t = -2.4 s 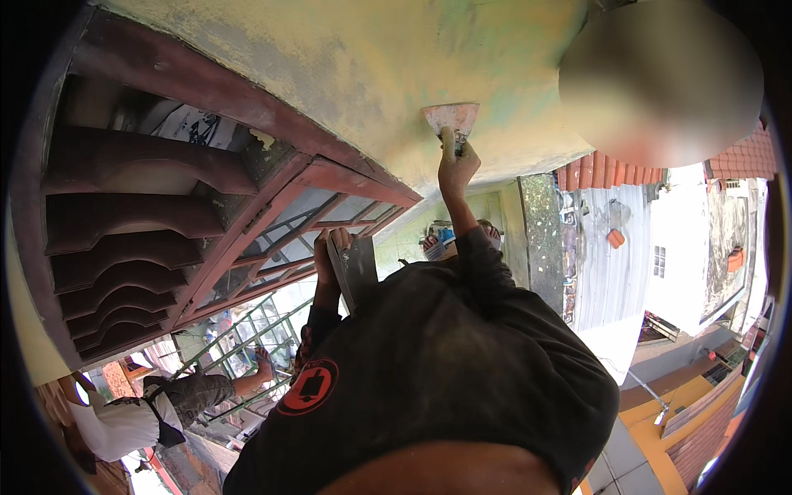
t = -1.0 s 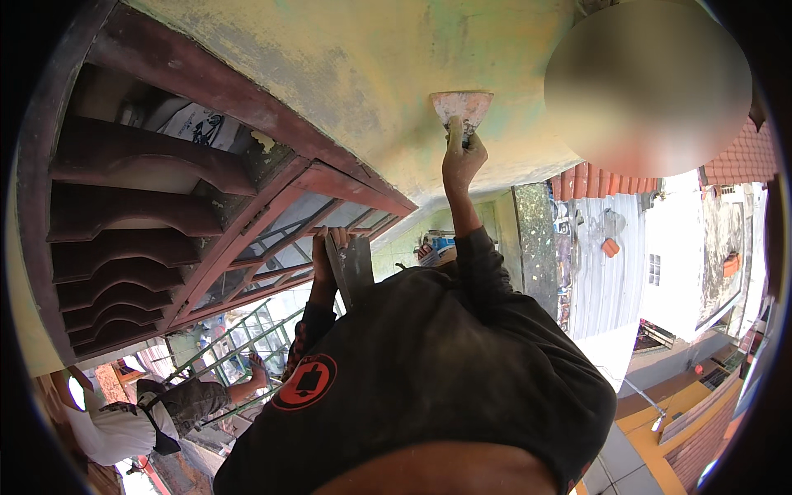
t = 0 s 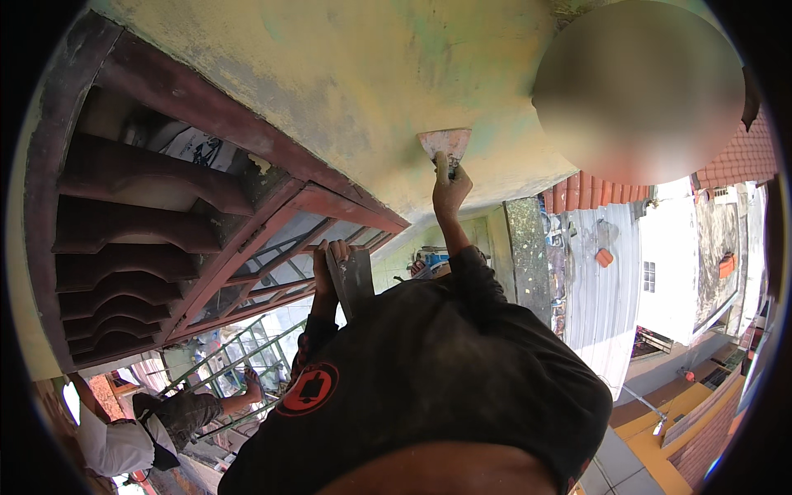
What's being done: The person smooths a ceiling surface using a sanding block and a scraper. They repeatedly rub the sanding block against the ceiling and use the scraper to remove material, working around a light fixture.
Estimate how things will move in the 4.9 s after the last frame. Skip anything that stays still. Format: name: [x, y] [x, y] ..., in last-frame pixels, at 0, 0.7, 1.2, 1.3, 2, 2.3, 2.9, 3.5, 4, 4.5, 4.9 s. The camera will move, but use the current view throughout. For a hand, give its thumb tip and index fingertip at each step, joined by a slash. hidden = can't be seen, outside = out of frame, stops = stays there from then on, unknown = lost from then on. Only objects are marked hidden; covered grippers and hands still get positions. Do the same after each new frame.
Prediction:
metal scraper with green handle: [445, 151] [432, 129] [453, 163] [467, 160] [459, 157] [467, 154] [431, 198] [366, 208] [294, 251] [179, 204] [177, 200]
dark folded sandpaper sheet: [353, 278] [348, 277] [349, 278] [349, 277] [367, 257] [365, 243] [404, 251] [429, 230] [462, 212] [458, 206] [494, 214]
left hand: [320, 240]/[331, 263] [320, 240]/[329, 261] [320, 238]/[330, 259] [322, 238]/[330, 259] [357, 203]/[367, 224] [383, 189]/[393, 207] [418, 194]/[430, 206] [369, 204]/[368, 196] [286, 250]/[281, 242] [184, 197]/[174, 203] [192, 192]/[169, 208]
right hand: [438, 149]/[437, 164] [426, 142]/[423, 156] [449, 163]/[445, 180] [460, 161]/[457, 177] [455, 163]/[456, 178] [461, 165]/[460, 175] [432, 226]/[446, 209] [447, 248]/[445, 210] [483, 213]/[481, 189] [479, 188]/[458, 189] [511, 208]/[497, 201]

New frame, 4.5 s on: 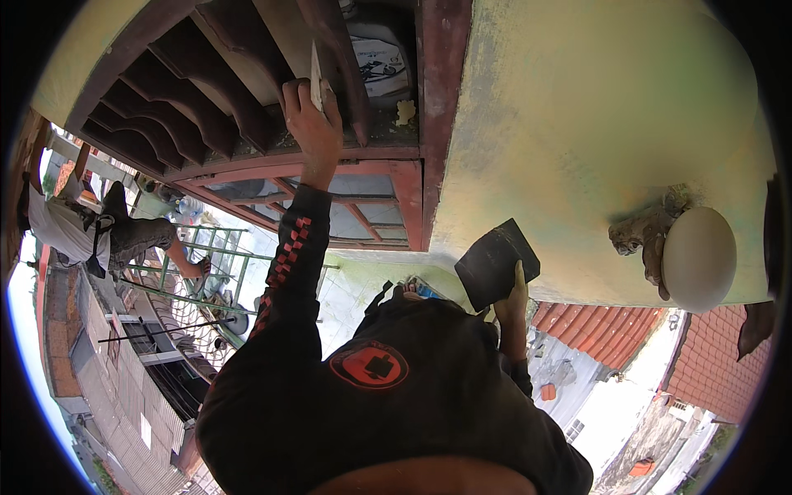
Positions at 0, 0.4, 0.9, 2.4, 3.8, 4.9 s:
dark folded sandpaper sheet: [496, 264] [513, 290] [514, 307] [532, 226] [587, 251] [604, 259]
left hand: [327, 86]/[314, 82] [331, 88]/[297, 82] [341, 95]/[306, 79] [570, 155]/[590, 112] [546, 120]/[552, 75] unknown
right hand: [521, 263]/[505, 252] [529, 294]/[522, 283] [542, 312]/[534, 298] [522, 195]/[551, 208] [571, 221]/[594, 237] [589, 235]/[612, 249]

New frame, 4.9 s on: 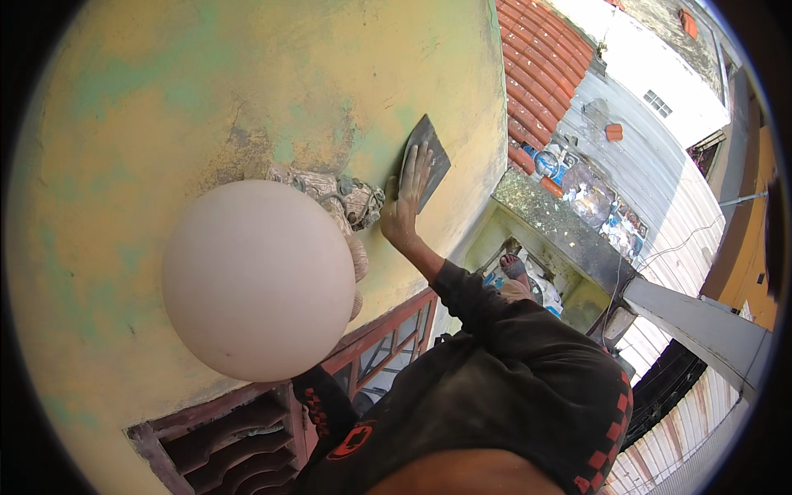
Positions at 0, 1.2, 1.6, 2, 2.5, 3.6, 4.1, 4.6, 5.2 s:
dark folded sandpaper sheet: [424, 163] [478, 84] [464, 64] [423, 76] outside [511, 176] [469, 235] [484, 253] [465, 268]
right hand: [394, 183]/[410, 154] [433, 97]/[456, 72] [434, 82]/[454, 48] [399, 85]/[405, 38] [313, 9]/outside [571, 168]/[533, 153] [508, 236]/[498, 209] [512, 237]/[510, 208] [494, 250]/[499, 193]

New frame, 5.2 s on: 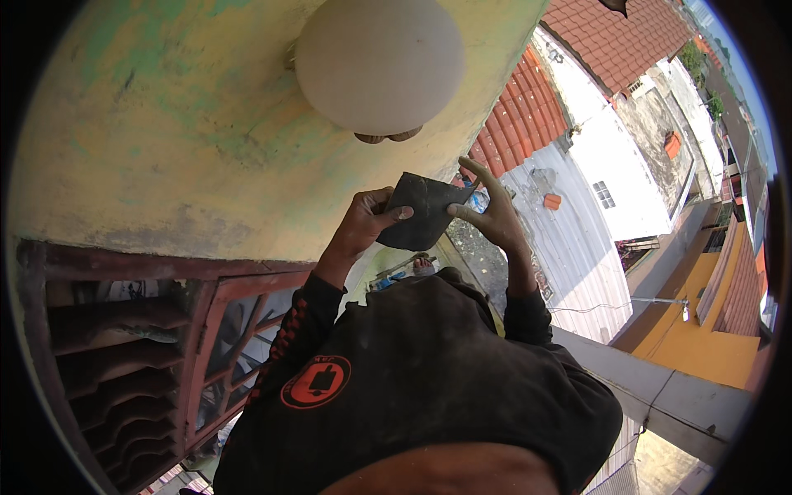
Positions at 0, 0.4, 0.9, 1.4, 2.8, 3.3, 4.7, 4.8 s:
dark folded sandpaper sheet: [423, 212] [449, 178] [426, 188] [443, 199] [417, 209] [426, 209] [428, 229] [427, 229]
separate piece of sandpaper: hidden hidden hidden hidden [475, 192] [638, 239] hidden hidden
left hand: [409, 209]/[411, 195] [414, 203]/[421, 190] [442, 222]/[427, 196] [459, 234]/[426, 184] [385, 206]/[404, 196] [384, 212]/[400, 199] [422, 227]/[422, 207] [423, 228]/[424, 206]
right hand: [453, 204]/[470, 163] [469, 186]/[464, 179] [442, 200]/[435, 192] [468, 207]/[431, 203] [475, 202]/[446, 190] [570, 188]/[568, 165] [461, 213]/[475, 198] [456, 218]/[464, 207]

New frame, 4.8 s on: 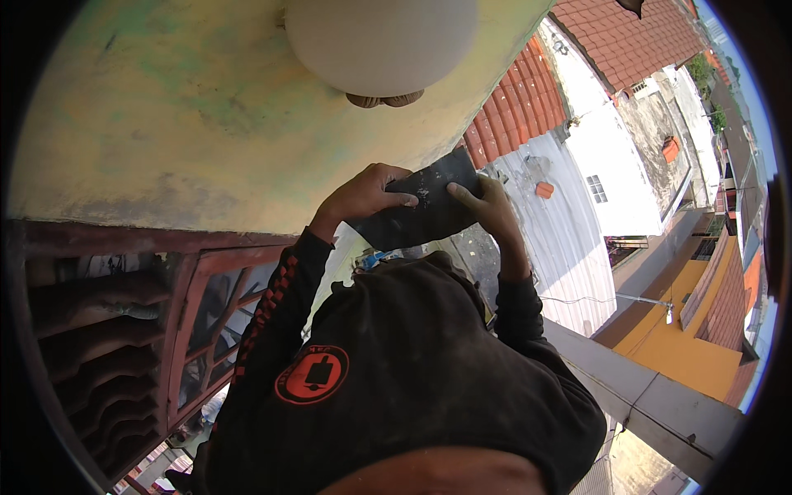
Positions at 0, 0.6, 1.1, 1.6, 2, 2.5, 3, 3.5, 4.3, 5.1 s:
dark folded sandpaper sheet: [418, 202] [442, 190] [433, 206] [435, 215] [429, 223] [412, 217] [407, 209] [411, 215] [529, 91] outside
left hand: [413, 201]/[416, 178] [451, 196]/[436, 176] [435, 215]/[428, 177] [420, 196]/[416, 192] [416, 188]/[413, 196] [390, 178]/[388, 183] [385, 165]/[383, 176] [402, 174]/[387, 180] [293, 149]/[288, 138] [232, 88]/[177, 73]
right hand: [449, 193]/[458, 183] [462, 182]/[439, 176] [451, 199]/[446, 192] [464, 199]/[465, 175] [445, 194]/[446, 193] [425, 198]/[413, 194] [442, 199]/[436, 174] [426, 196]/[407, 194] [501, 103]/[538, 77] outside

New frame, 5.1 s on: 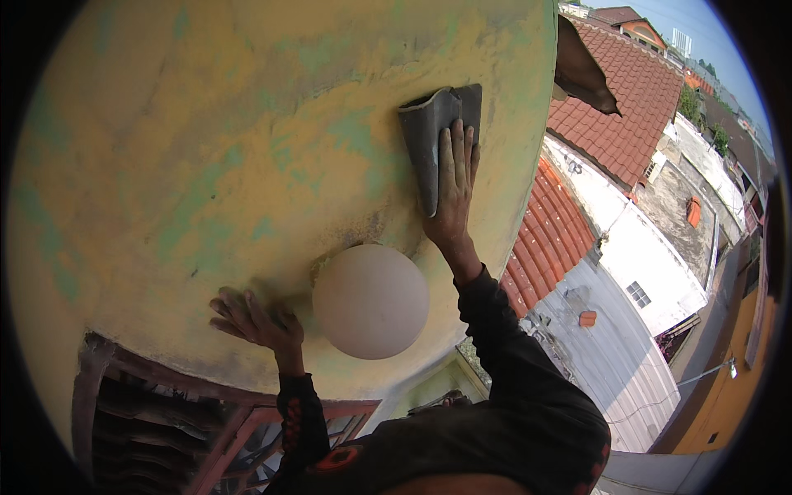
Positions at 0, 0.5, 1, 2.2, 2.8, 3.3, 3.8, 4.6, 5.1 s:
dark folded sandpaper sheet: [441, 139] [408, 164] [504, 317] [526, 198] [445, 167] [420, 118] [417, 126] [431, 162] [425, 154]
left hand: [284, 306]/[241, 287] [281, 308]/[246, 286] [378, 376]/[370, 353] [307, 346]/[299, 335] [245, 296]/[210, 278] [243, 298]/[203, 282] [243, 297]/[202, 279] [250, 294]/[215, 274] [247, 293]/[213, 273]
right hand: [423, 178]/[443, 135] [400, 200]/[405, 160] [497, 334]/[502, 307] [489, 220]/[497, 185] [406, 194]/[390, 164] [385, 166]/[365, 129] [389, 163]/[368, 125] [409, 189]/[389, 155] [396, 184]/[375, 147]

